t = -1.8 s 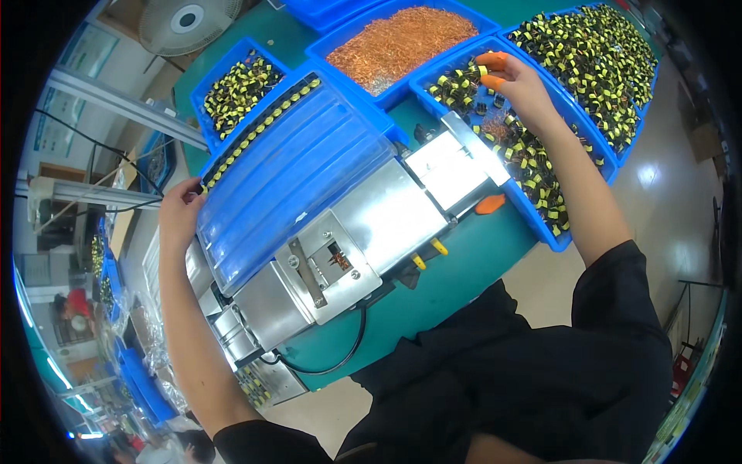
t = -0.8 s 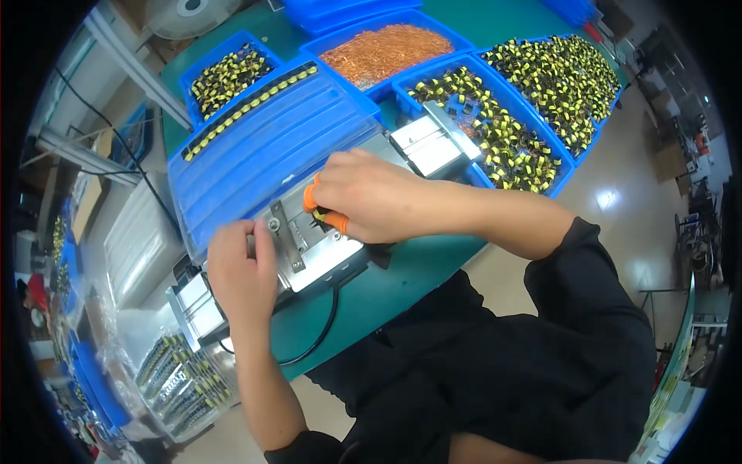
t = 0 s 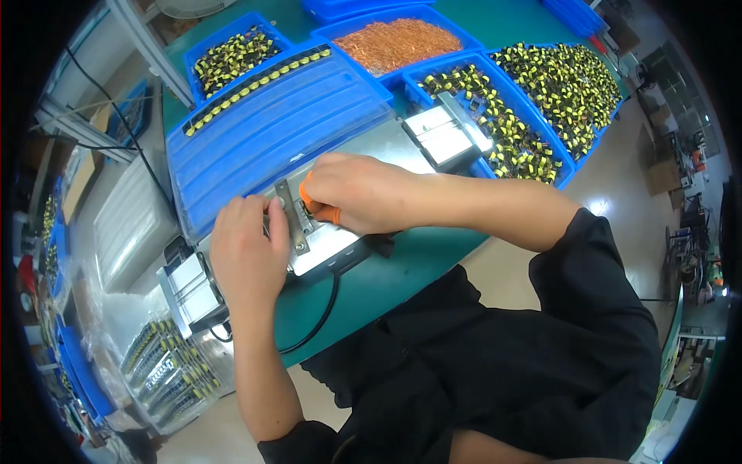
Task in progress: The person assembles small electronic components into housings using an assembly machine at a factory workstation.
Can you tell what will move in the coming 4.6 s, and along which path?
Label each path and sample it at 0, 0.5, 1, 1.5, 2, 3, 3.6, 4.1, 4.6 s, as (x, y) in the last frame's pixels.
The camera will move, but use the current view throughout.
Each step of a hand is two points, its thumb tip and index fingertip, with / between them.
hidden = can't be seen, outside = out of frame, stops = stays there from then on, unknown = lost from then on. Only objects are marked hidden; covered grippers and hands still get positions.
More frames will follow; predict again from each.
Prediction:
small black and yellow component: (311, 210) (315, 207) (319, 205) (308, 207) (295, 63) (303, 62) (326, 64) (329, 66) (336, 64)
left hand: (276, 203)/(267, 216) (276, 205)/(268, 210) (304, 226)/(308, 207) (291, 218)/(283, 207) (297, 71)/(291, 61) (313, 64)/(298, 67) (316, 63)/(312, 60) (317, 67)/(311, 65) (315, 71)/(305, 51)
right hand: (322, 212)/(321, 206) (319, 218)/(319, 212) (466, 74)/(461, 63) (456, 112)/(451, 98) (446, 95)/(448, 82) (442, 91)/(438, 75) stops

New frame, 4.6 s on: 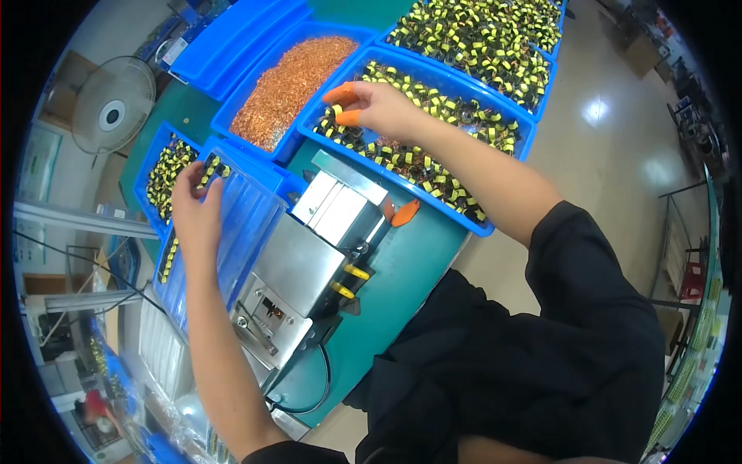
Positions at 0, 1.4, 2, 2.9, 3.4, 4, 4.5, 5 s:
small black and yellow component: (335, 111) (267, 318) (265, 313) (222, 172) stops
small black and yellow component: hidden hidden hidden (362, 92) (306, 140) (270, 307) stops
left hand: (219, 181)/(203, 166) (279, 338)/(256, 318) (272, 324)/(254, 311) (223, 176)/(216, 163) (210, 277)/(195, 260) (242, 332)/(233, 327) (252, 331)/(241, 321) (281, 331)/(260, 310)
right hand: (340, 119)/(328, 101) (266, 283)/(252, 276) (393, 90)/(388, 83) (367, 95)/(360, 78) (315, 149)/(300, 130) (280, 305)/(268, 302) (280, 310)/(275, 305) (343, 93)/(334, 81)

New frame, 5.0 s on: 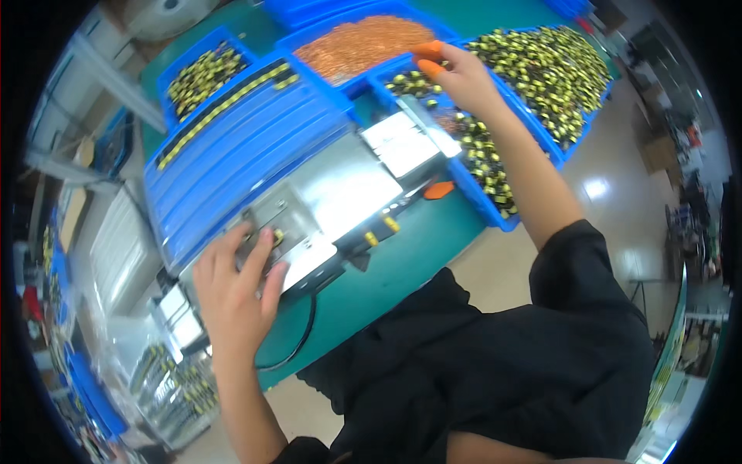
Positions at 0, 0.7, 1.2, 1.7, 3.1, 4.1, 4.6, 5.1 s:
small black and yellow component: (277, 235) (220, 141) (249, 100) (261, 99) stops
small black and yellow component: hidden hidden (421, 75) (414, 79) (275, 239) (274, 243) (244, 239) (232, 109)
small black and yellow component: hidden hidden hidden hidden hidden hidden (428, 107) (426, 87)
left hand: (276, 270)/(263, 237) (221, 148)/(213, 125) (254, 102)/(248, 91) (240, 151)/(231, 129) (221, 257)/(214, 246) (267, 276)/(256, 245) (242, 245)/(233, 234) (238, 112)/(231, 98)
right hand: (414, 67)/(408, 55) (420, 116)/(413, 104) (416, 85)/(410, 69) (410, 70)/(398, 69) (289, 242)/(266, 232) (426, 63)/(424, 48) (428, 114)/(427, 103) (422, 97)/(416, 83)

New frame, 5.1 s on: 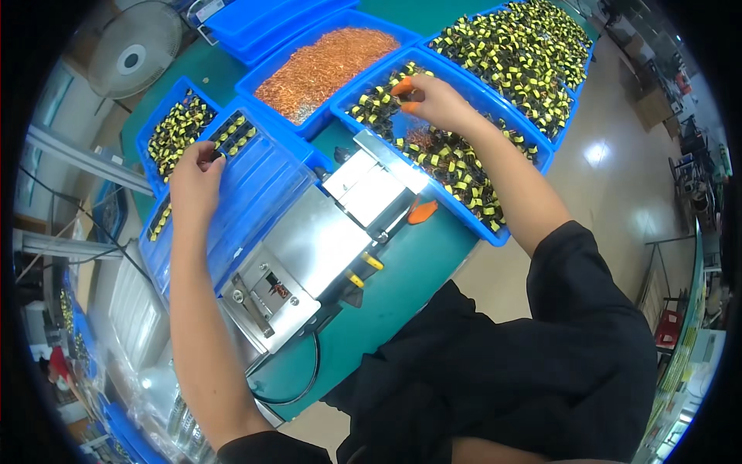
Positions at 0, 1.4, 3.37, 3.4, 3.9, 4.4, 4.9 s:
small black and yellow component: (408, 95) (271, 291) (211, 164) (211, 163) (216, 169) stops
small black and yellow component: hidden hidden (403, 87) (402, 87) (362, 104) (273, 283) (263, 297)
left hand: (220, 159)/(210, 144) (230, 304)/(218, 297) (215, 167)/(208, 145) (216, 166)/(209, 145) (207, 176)/(193, 153) (226, 314)/(213, 300) (235, 311)/(223, 299)
right hand: (404, 108)/(396, 93) (285, 289)/(262, 286) (397, 102)/(391, 87) (397, 101)/(390, 86) (366, 115)/(354, 101) (289, 286)/(274, 277) (278, 299)/(266, 292)

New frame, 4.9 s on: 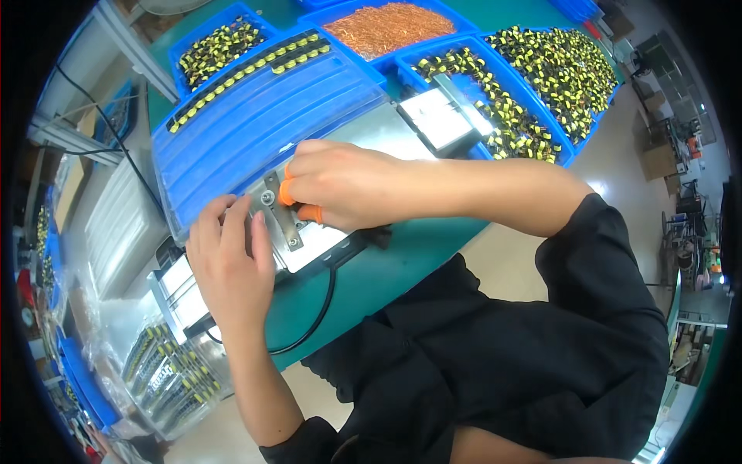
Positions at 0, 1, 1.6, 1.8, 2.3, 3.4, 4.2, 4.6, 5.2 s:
small black and yellow component: (296, 206) (298, 204) (298, 204) (291, 211) (223, 96) (268, 78) stops
small black and yellow component: hidden hidden (454, 66) (442, 59) (446, 63) (316, 196) (303, 204) (296, 207) (223, 99)
left hand: (256, 217)/(246, 200) (290, 250)/(283, 206) (288, 249)/(276, 206) (293, 227)/(274, 202) (232, 104)/(222, 92) (252, 228)/(244, 200) (312, 249)/(294, 208) (299, 239)/(283, 208) (224, 112)/(219, 91)
right hand: (310, 214)/(299, 202) (465, 70)/(459, 60) (455, 74)/(449, 63) (452, 59)/(445, 51) (458, 71)/(449, 56) (336, 196)/(321, 187) (341, 172)/(327, 158) (477, 93)/(473, 88) (466, 92)/(466, 79)

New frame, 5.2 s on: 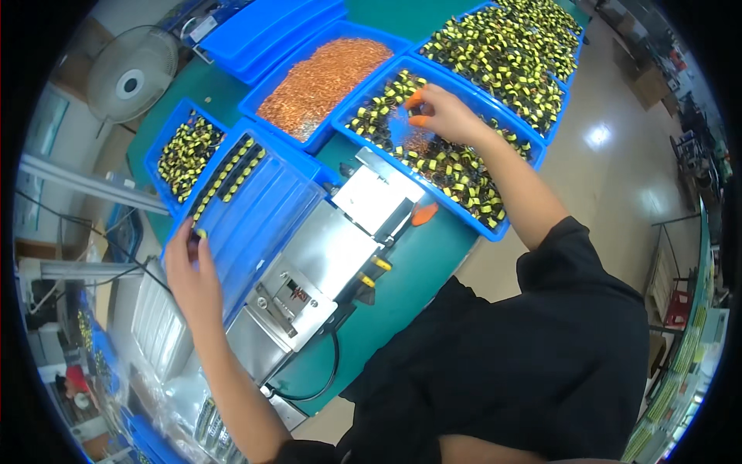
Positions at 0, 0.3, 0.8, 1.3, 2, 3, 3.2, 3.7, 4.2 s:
small black and yellow component: (198, 234) (214, 203) stops
small black and yellow component: (416, 110) (407, 105) (297, 244) (292, 270) (287, 301) (287, 301) (285, 303) (258, 321) (270, 322)
small black and yellow component: hidden hidden hidden hidden hidden hidden hidden (430, 107) (412, 113)
left hand: (204, 244)/(193, 227) (217, 207)/(208, 193) (211, 230)/(198, 212) (264, 317)/(252, 304) (293, 325)/(282, 301) (289, 325)/(278, 303) (286, 314)/(275, 298) (260, 337)/(247, 308) (272, 341)/(257, 313)
right hand: (411, 123)/(406, 109) (405, 115)/(401, 100) (315, 243)/(297, 230) (299, 299)/(288, 300) (304, 237)/(283, 225) (389, 103)/(380, 88) (391, 100)/(384, 86) (428, 118)/(428, 102) (416, 118)/(415, 105)

